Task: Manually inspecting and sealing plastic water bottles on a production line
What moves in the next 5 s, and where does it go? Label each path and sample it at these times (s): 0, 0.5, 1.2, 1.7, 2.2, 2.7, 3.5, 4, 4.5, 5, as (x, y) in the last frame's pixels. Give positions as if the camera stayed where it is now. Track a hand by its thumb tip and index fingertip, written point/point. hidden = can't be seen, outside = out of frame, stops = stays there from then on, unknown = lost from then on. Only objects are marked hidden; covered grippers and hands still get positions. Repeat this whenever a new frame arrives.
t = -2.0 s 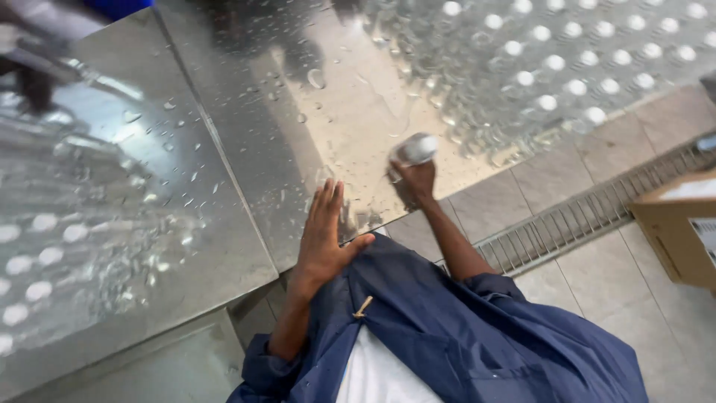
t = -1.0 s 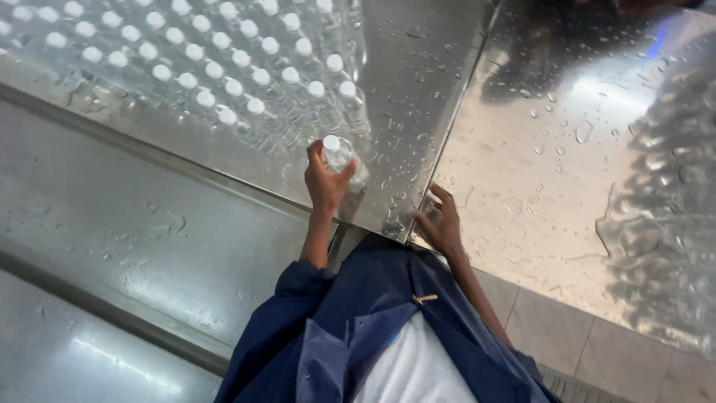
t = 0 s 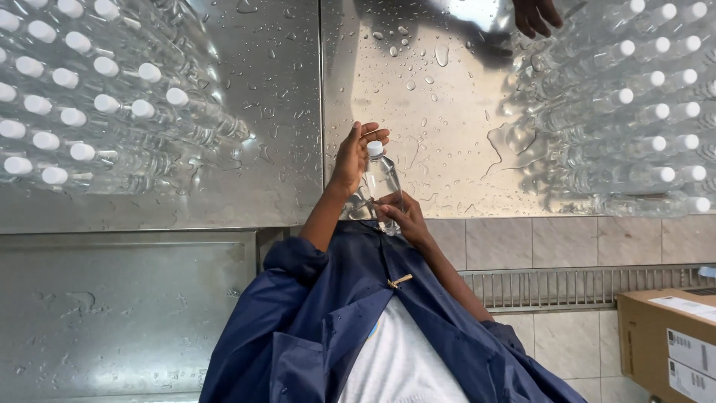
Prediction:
clear water bottle with white cap: (383, 182) (376, 176) (358, 164) (364, 185) (386, 167) (386, 180) (409, 232) (406, 223) (356, 194) (341, 233)
left hand: (353, 124)/(375, 124) (352, 114)/(385, 113) (310, 110)/(362, 107) (327, 133)/(361, 138) (373, 119)/(415, 116) (412, 169)/(432, 160) (399, 183)/(435, 168) (403, 169)/(392, 198) (289, 144)/(295, 116) (326, 218)/(340, 232)
right hand: (381, 205)/(382, 198) (367, 204)/(372, 174) (358, 190)/(367, 167) (365, 212)/(375, 192) (367, 194)/(376, 152) (373, 206)/(375, 169) (417, 249)/(381, 245) (402, 251)/(380, 230) (393, 227)/(391, 177) (369, 208)/(340, 228)

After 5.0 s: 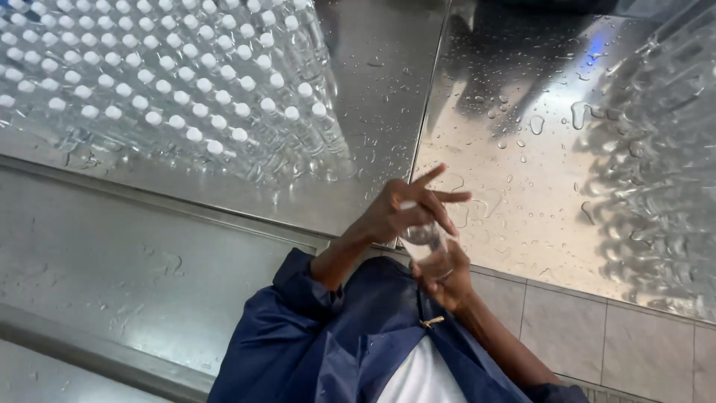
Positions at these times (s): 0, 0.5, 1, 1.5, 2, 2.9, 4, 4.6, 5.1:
clear water bottle with white cap: (425, 244) (443, 225) (553, 246) (626, 241) hidden hidden hidden hidden hidden
clear water bottle with white cap: (330, 133) (330, 133) (330, 133) (330, 133) (330, 133) (435, 209) (457, 193) (432, 204) (474, 231)
left hand: (433, 212)/(444, 225) (430, 191)/(439, 181) (606, 229)/(613, 230) (427, 189)/(406, 171) (335, 133)/(296, 128) (411, 185)/(419, 172) (443, 136)/(486, 140) (401, 154)/(429, 155) (491, 208)/(504, 194)
right hand: (447, 236)/(414, 250) (479, 236)/(463, 226) (522, 262)/(544, 235) (618, 226)/(657, 251) (596, 229)/(632, 242) (436, 238)/(445, 218) (428, 219)/(452, 182) (432, 227)/(446, 208) (447, 263)/(451, 228)

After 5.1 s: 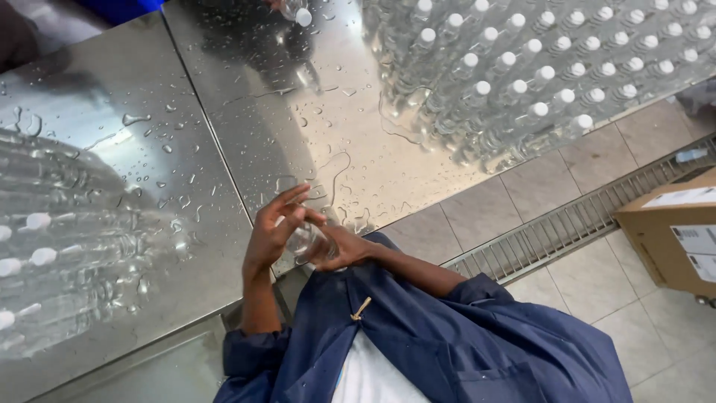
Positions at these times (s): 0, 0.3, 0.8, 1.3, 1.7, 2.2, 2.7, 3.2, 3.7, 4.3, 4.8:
clear water bottle with white cap: (307, 237) (292, 228) (308, 232) (279, 235) (243, 254) (215, 242) (233, 233) (314, 231) (434, 173) (444, 133) hidden
clear water bottle with white cap: (89, 254) (89, 254) (89, 254) (89, 254) (89, 254) (89, 254) (89, 254) (89, 254) (89, 254) (89, 254) (251, 231)
left hand: (301, 212)/(308, 188) (268, 201)/(273, 143) (241, 194)/(247, 177) (229, 211)/(232, 196) (195, 231)/(207, 221) (188, 219)/(200, 204) (175, 207)/(184, 199) (310, 195)/(325, 188) (394, 199)/(380, 154) (114, 230)/(72, 257) (273, 240)/(249, 213)
right hand: (317, 268)/(302, 234) (313, 266)/(300, 241) (329, 207)/(303, 208) (328, 204)/(315, 212) (294, 228)/(283, 244) (294, 212)/(286, 210) (316, 204)/(294, 215) (332, 218)/(320, 244) (423, 181)/(435, 169) (465, 123)/(496, 128) (276, 247)/(269, 218)

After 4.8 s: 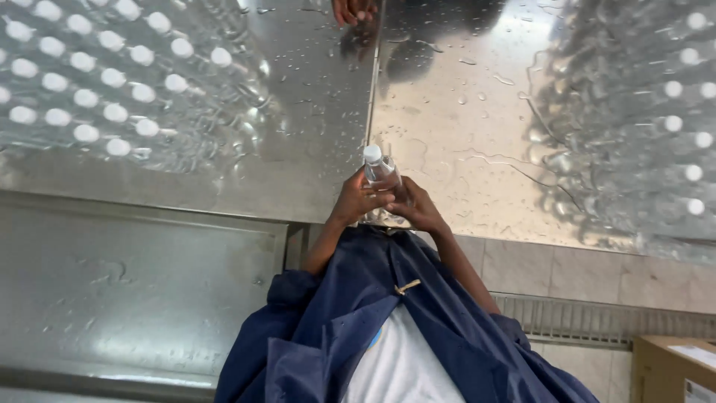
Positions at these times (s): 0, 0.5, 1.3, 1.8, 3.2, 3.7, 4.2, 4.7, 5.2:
clear water bottle with white cap: (383, 179) (401, 193) (415, 174) (384, 169) (410, 170) (430, 172) (412, 167) (403, 204) (387, 211)
left hand: (391, 197)/(377, 159) (367, 143)/(391, 142) (392, 135)/(439, 129) (352, 131)/(384, 136) (400, 111)/(413, 99) (448, 118)/(445, 93) (436, 118)/(438, 92) (476, 186)/(468, 198) (456, 197)/(446, 218)
right hand: (384, 203)/(390, 173) (400, 217)/(409, 204) (398, 200)/(415, 156) (394, 198)/(409, 175) (427, 203)/(443, 167) (448, 201)/(456, 167) (454, 199)/(466, 164) (466, 203)/(437, 219) (468, 218)/(435, 228)

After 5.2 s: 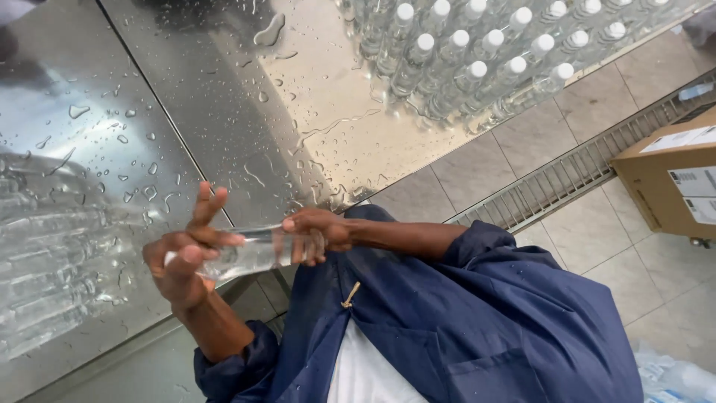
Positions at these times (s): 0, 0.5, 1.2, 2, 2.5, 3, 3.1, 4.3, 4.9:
clear water bottle with white cap: (248, 252) (249, 236) (318, 203) (417, 97) hidden hidden hidden hidden hidden
clear water bottle with white cap: (44, 237) (44, 237) (44, 237) (44, 237) (74, 187) (143, 175) (143, 190) (274, 218) (237, 217)
left hand: (196, 250)/(215, 266) (157, 253)/(188, 264) (324, 179)/(325, 187) (82, 239)/(49, 257) (119, 190)/(75, 196) (179, 183)/(130, 179) (187, 196)/(142, 190) (202, 199)/(232, 176) (170, 209)/(211, 181)
right hand: (286, 226)/(276, 249) (313, 207)/(281, 198) (328, 206)/(325, 180) (411, 97)/(438, 102) (225, 191)/(239, 148) (160, 162)/(171, 143) (175, 193)/(178, 170) (295, 234)/(295, 209) (265, 227)/(266, 190)

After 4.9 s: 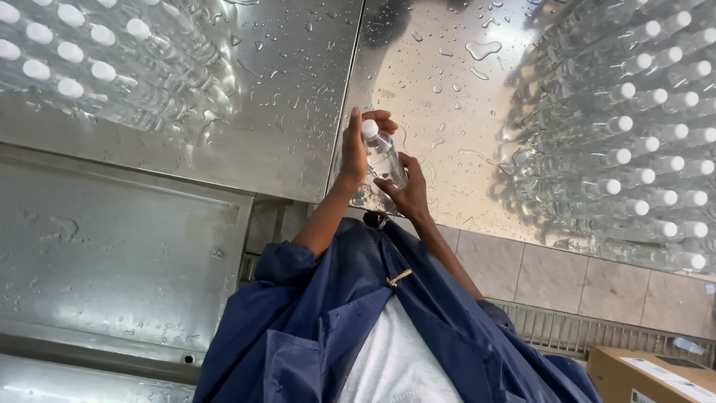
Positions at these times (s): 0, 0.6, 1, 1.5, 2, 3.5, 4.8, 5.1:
clear water bottle with white cap: (383, 157) (363, 155) (368, 164) (382, 159) (393, 158) (384, 189) (373, 171) (360, 166)
left hand: (352, 109)/(389, 114) (325, 87)/(367, 107) (343, 103)/(373, 117) (359, 115)/(383, 128) (405, 105)/(420, 142) (387, 146)/(422, 123) (365, 140)/(375, 140) (297, 100)/(322, 103)
right hand: (376, 180)/(398, 154) (361, 178)/(382, 160) (365, 189)/(385, 173) (372, 184)/(394, 166) (364, 184)/(386, 149) (421, 186)/(380, 173) (384, 171)/(357, 187) (402, 193)/(387, 167)

